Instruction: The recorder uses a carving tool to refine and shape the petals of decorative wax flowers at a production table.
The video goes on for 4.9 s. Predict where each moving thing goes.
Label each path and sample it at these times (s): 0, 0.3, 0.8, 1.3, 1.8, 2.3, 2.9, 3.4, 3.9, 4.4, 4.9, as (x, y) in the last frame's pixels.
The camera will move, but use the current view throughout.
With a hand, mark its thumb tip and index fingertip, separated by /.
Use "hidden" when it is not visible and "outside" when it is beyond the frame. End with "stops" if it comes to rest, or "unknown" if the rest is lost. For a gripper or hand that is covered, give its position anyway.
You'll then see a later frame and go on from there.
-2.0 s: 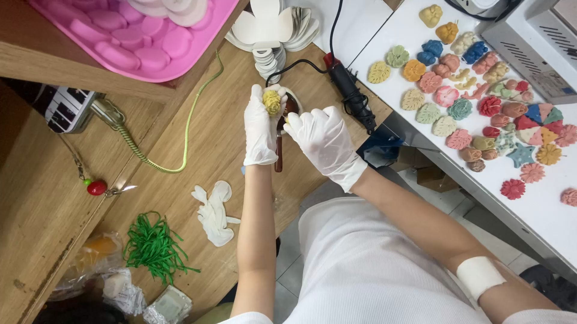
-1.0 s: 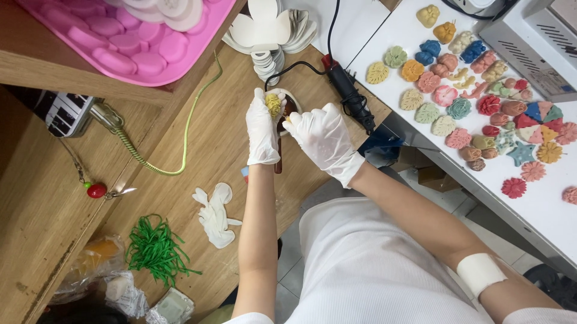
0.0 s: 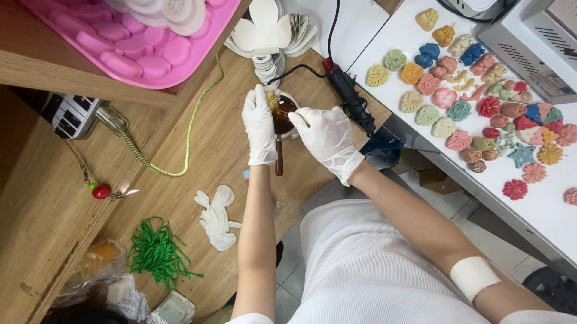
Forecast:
large yellow wax flower: (271, 102) (255, 101) (246, 109) (245, 115) (243, 127) (236, 145) (239, 153) (266, 156) (339, 149) outside outside
wooden-handled needle awl: (292, 114) (302, 118) (311, 115) (317, 115) (312, 112) (306, 112) (313, 110) (334, 104) (434, 143) outside outside
left hand: (258, 86)/(274, 90) (234, 89)/(257, 83) (221, 96)/(247, 89) (221, 104)/(246, 97) (217, 117)/(241, 108) (212, 138)/(234, 128) (214, 147)/(236, 135) (244, 144)/(267, 137) (321, 129)/(350, 131) outside outside
right hand: (292, 116)/(298, 118) (300, 118)/(307, 118) (308, 121)/(310, 115) (315, 121)/(316, 113) (307, 109)/(316, 125) (301, 111)/(310, 125) (307, 113)/(318, 111) (334, 100)/(337, 118) (453, 155)/(446, 155) outside outside

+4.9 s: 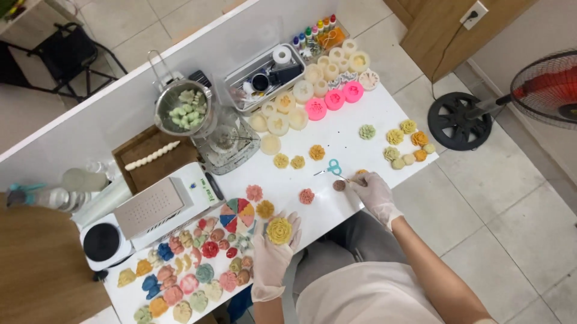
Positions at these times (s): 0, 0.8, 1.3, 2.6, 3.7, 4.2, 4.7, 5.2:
large yellow wax flower: (279, 230) (319, 121) (311, 111) (305, 113) (303, 117) (303, 118) (304, 90) (317, 111)
wooden-handled needle awl: (347, 180) (322, 129) (319, 122) stops
thin candle wick: hidden hidden hidden hidden hidden (303, 53) (309, 55) (316, 81)
left hand: (255, 218)/(282, 210) (300, 114)/(319, 112) (292, 105)/(312, 104) (288, 110)/(305, 109) (287, 114)/(304, 111) (287, 115)/(304, 112) (297, 86)/(301, 85) (316, 102)/(317, 101)
right hand: (350, 185)/(355, 181) (325, 130)/(332, 124) (309, 51)/(311, 49) (298, 64)/(303, 60) (306, 57)/(309, 56) (307, 53)/(307, 52) (315, 55)/(310, 49) (326, 84)/(320, 77)

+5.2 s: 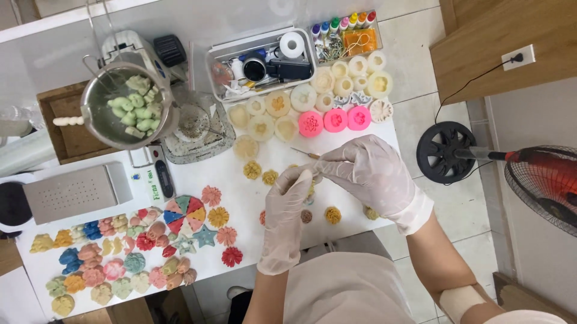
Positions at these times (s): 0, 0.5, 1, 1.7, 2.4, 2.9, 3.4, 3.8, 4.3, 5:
large yellow wax flower: (307, 186) (291, 234) (284, 233) (288, 225) (292, 218) (275, 225) (274, 235) (272, 248) (277, 242) (282, 239)
thin candle wick: (316, 167) (298, 227) (297, 218) (294, 216) (292, 207) (293, 223) (288, 233) hidden hidden hidden
left hand: (309, 176)/(312, 169) (291, 217)/(296, 211) (281, 216)/(292, 205) (294, 210)/(301, 203) (293, 199)/(300, 200) (252, 211)/(287, 193) (243, 220)/(282, 201) (272, 249)/(281, 208) (253, 237)/(280, 200) (260, 234)/(282, 199)
right hand: (328, 175)/(322, 165) (305, 240)/(303, 223) (302, 227)/(300, 214) (297, 221)/(299, 217) (298, 212)/(298, 207) (302, 228)/(303, 223) (292, 237)/(298, 235) (293, 236)/(300, 235) (295, 232)/(302, 232) (298, 233)/(303, 229)

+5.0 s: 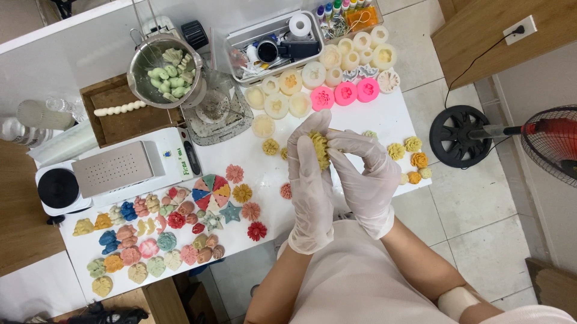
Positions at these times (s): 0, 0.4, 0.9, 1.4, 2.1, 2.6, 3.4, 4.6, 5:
left hand: (299, 142)/(314, 118) (297, 142)/(312, 117) (301, 145)/(316, 121) (306, 146)/(320, 122) (282, 136)/(308, 108) (285, 137)/(313, 112) (293, 144)/(312, 117) (303, 143)/(317, 120) (303, 141)/(318, 119)
right hand: (331, 152)/(336, 144) (334, 152)/(336, 143) (333, 153)/(336, 146) (333, 154)/(338, 148) (325, 163)/(339, 144) (324, 166)/(339, 149) (329, 158)/(340, 148) (330, 152)/(338, 150) (331, 152)/(338, 151)

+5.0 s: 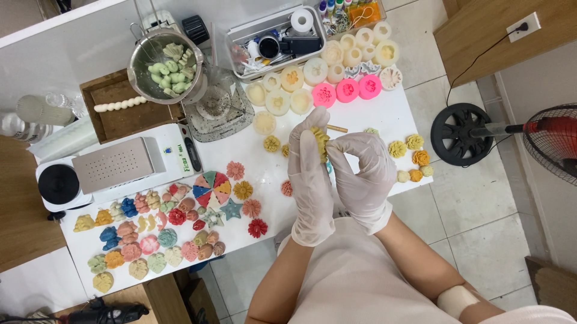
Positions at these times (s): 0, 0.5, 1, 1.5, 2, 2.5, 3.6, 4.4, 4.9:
large yellow wax flower: (319, 144) (303, 153) (264, 218) (214, 268) (167, 245) (175, 239) (193, 243) stops
left hand: (303, 134)/(318, 112) (268, 142)/(304, 118) (271, 224)/(248, 207) (223, 271)/(200, 262) outside/(187, 317) outside/(189, 310) (153, 310)/(166, 288) (235, 215)/(248, 200) (253, 217)/(261, 202)
right hand: (331, 146)/(338, 145) (309, 178)/(328, 127) (266, 243)/(236, 211) (216, 289)/(187, 261) (171, 261)/(157, 245) (182, 244)/(161, 240) (192, 216)/(192, 206) (420, 211)/(425, 202) (427, 139)/(427, 133)

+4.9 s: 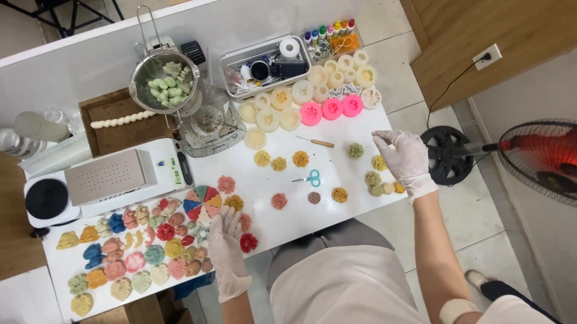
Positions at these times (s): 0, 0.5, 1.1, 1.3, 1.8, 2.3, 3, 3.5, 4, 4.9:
left hand: (215, 217)/(226, 205) (248, 203)/(251, 196) (264, 216)/(264, 210) (259, 228)/(259, 221) (257, 248)/(262, 238) (249, 264)/(253, 258) (245, 227)/(249, 219) (255, 235)/(259, 227) (268, 233)/(271, 226) (281, 228)/(283, 221)
right hand: (375, 140)/(377, 136) (357, 88)/(359, 86) (294, 165)/(286, 152) (286, 157)/(278, 147) (330, 145)/(328, 134) (323, 193)/(323, 180) (420, 198)/(423, 189) (438, 195)/(441, 186) (437, 188)/(437, 178) (409, 198)/(415, 188)

